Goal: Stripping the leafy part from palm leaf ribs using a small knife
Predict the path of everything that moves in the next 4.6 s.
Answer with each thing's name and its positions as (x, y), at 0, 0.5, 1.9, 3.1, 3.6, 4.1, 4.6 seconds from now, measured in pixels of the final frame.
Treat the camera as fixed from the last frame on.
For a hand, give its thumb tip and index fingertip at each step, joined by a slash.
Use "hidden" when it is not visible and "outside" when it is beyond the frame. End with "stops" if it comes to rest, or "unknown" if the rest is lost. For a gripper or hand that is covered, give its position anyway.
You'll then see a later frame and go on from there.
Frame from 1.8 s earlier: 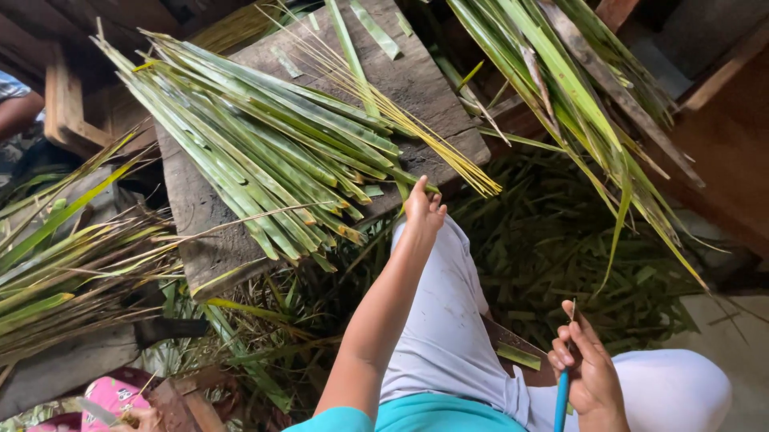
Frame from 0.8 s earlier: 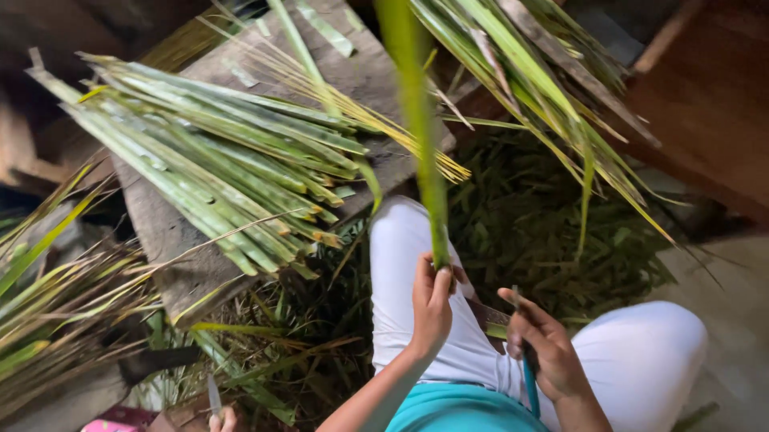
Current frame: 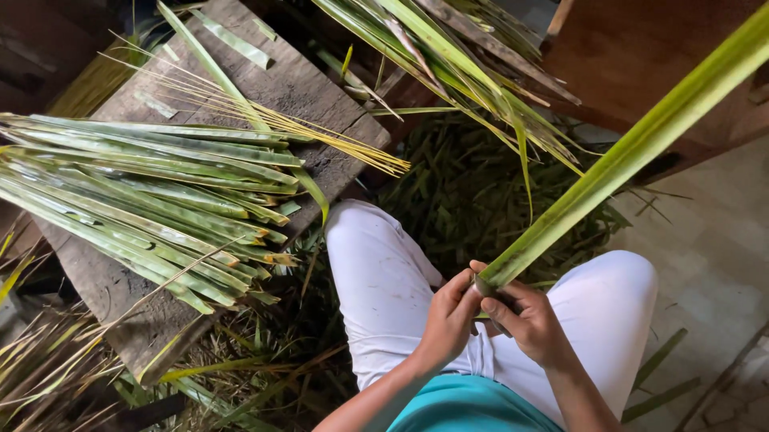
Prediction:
small knife with blue handle: (502, 318) (521, 332) (546, 303) (546, 286) (542, 283) (558, 265) (557, 246)
green palm leaf with rib: (625, 158) (606, 140) (585, 179) (544, 215) (512, 241) (491, 250) (478, 257)
left hand: (483, 283)/(488, 294) (486, 283)/(479, 300) (476, 303)/(472, 315) (465, 291)/(473, 290) (460, 291)/(468, 289) (452, 286)/(462, 288) (439, 295)/(450, 293)
right hand: (484, 301)/(476, 265) (494, 292)/(487, 259) (538, 260)/(530, 231) (541, 241)/(537, 249) (540, 240)/(537, 226) (560, 224)/(557, 218) (559, 206)/(563, 183)

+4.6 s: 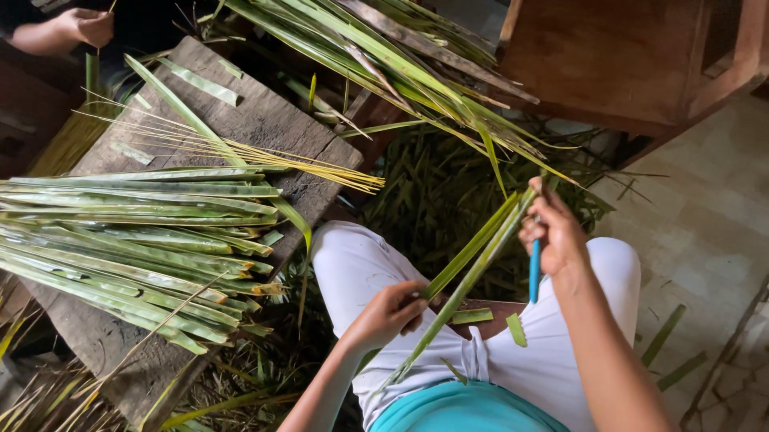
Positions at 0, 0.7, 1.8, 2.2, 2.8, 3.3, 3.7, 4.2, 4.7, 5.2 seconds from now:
small knife with blue handle: (536, 242) (502, 315) (483, 311) (533, 280) (540, 268) (489, 315) (522, 289) (503, 319) (496, 328) (488, 330)
green palm leaf with rib: (457, 264) (488, 219) (504, 240) (475, 260) (427, 230) (489, 222) (483, 244) (485, 232) (486, 233) (474, 243)
left hand: (425, 306)/(436, 302) (447, 269)/(449, 268) (454, 277)/(460, 284) (430, 295)/(439, 306) (406, 274)/(412, 289) (458, 282)/(460, 261) (443, 290)/(456, 280) (446, 286)/(459, 288) (448, 285)/(449, 303) (450, 287)/(447, 260)
right hand: (532, 203)/(533, 181) (489, 275)/(484, 238) (469, 286)/(456, 278) (522, 239)/(514, 213) (530, 228)/(530, 197) (467, 284)/(459, 252) (509, 251)/(499, 222) (476, 283)/(467, 254) (469, 298)/(458, 266) (462, 299)/(450, 269)

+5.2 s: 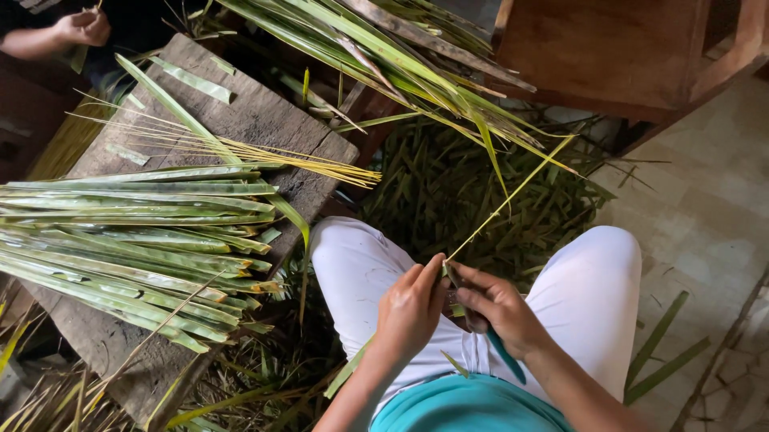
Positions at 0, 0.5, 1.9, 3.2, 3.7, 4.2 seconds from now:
small knife with blue handle: (484, 324) (510, 301) (504, 309) (522, 301) (517, 314) (536, 293)
green palm leaf with rib: (469, 238) (461, 251) (470, 254) (464, 279) (457, 269) (463, 273)
left hand: (445, 282)/(442, 255) (438, 288)/(434, 260) (460, 275)/(468, 253) (444, 300)/(459, 308) (437, 295)/(455, 299) (436, 301)/(449, 298)
right hand: (458, 294)/(446, 264) (489, 261)/(477, 230) (488, 272)/(482, 243) (501, 267)/(489, 235) (491, 280)/(481, 241) (516, 256)/(504, 226)

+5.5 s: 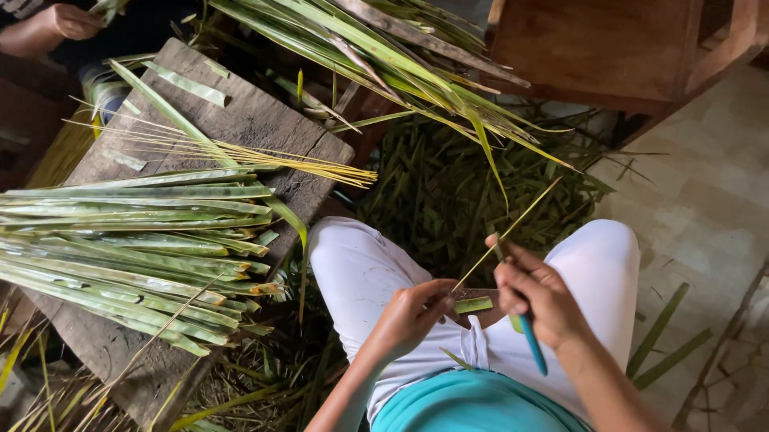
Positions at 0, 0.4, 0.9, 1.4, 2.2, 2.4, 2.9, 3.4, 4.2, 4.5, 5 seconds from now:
small knife with blue handle: (520, 310) (492, 332) (561, 272) (500, 323) (540, 295) (499, 327) (539, 302) (546, 288) (545, 303) (538, 302) (514, 318)
green palm leaf with rib: (481, 260) (486, 246) (474, 269) (487, 239) (484, 257) (491, 239) (489, 255) (483, 263) (471, 265) (468, 277) (441, 291)
left hand: (452, 300)/(463, 287) (454, 293)/(461, 290) (431, 314)/(443, 310) (451, 293)/(458, 275) (439, 302)/(447, 293) (443, 297)/(448, 304) (432, 309)/(440, 310) (440, 314)/(447, 302) (450, 287)/(460, 285) (450, 292)/(462, 293) (449, 290)/(453, 277)
right hand: (505, 271)/(489, 242) (468, 304)/(455, 272) (550, 231)/(538, 207) (478, 290)/(465, 258) (525, 256)/(513, 225) (477, 299)/(462, 267) (517, 266)/(503, 231) (533, 250)/(520, 221) (524, 269)/(513, 251) (520, 265)/(505, 235) (489, 286)/(476, 251)

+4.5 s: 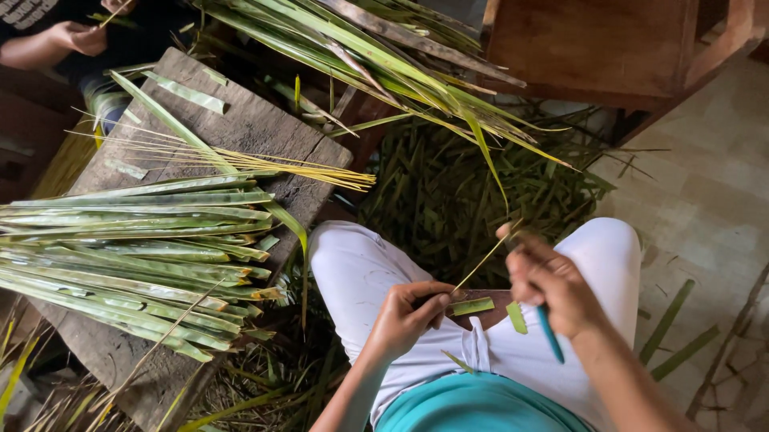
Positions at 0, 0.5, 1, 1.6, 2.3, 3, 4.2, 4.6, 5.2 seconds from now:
small knife with blue handle: (536, 302) (512, 319) (542, 301) (511, 323) (515, 309) (487, 331) (501, 324) (541, 267) (494, 324)
green palm leaf with rib: (466, 278) (439, 293) (433, 292) (461, 280) (477, 261) (510, 214) (530, 194) (511, 212) (513, 192)
left hand: (448, 294)/(460, 295) (447, 292)/(451, 279) (438, 292)/(444, 282) (449, 294)/(460, 293) (456, 300)/(459, 280) (447, 293)/(438, 266) (457, 280)/(451, 298) (437, 293)/(435, 316) (452, 288)/(458, 274)
right hand: (517, 265)/(502, 236) (487, 288)/(473, 253) (520, 262)/(512, 218) (486, 294)/(473, 261) (499, 264)/(482, 239) (462, 301)/(448, 260) (474, 293)/(459, 265) (529, 231)/(525, 201) (470, 289)/(457, 261)

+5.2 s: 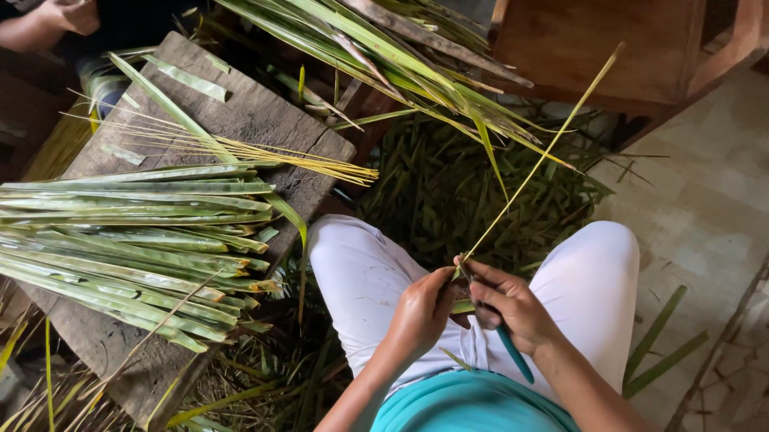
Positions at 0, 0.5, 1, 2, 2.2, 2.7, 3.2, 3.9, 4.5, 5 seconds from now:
small knife with blue handle: (495, 324) (499, 320) (505, 294) (519, 293) (526, 290) (528, 277) (525, 287) (484, 335) (517, 307) (512, 317)
green palm leaf with rib: (519, 192) (504, 193) (493, 201) (502, 211) (510, 203) (505, 207) (499, 214) (411, 242) (446, 259) (499, 227)
left hand: (455, 287)/(461, 273) (440, 285)/(448, 287) (438, 291)/(444, 302) (422, 298)/(434, 270) (420, 297)/(432, 269) (419, 302)/(433, 275) (426, 299)/(441, 290) (422, 244)/(421, 234) (450, 308)/(459, 280) (450, 282)/(458, 275)
right hand: (472, 288)/(459, 260) (474, 278)/(462, 247) (485, 257)/(470, 230) (498, 251)/(486, 226) (506, 248)/(492, 220) (512, 237)/(499, 211) (502, 247)/(491, 220) (466, 305)/(449, 265) (505, 272)/(494, 265) (493, 278)/(484, 246)

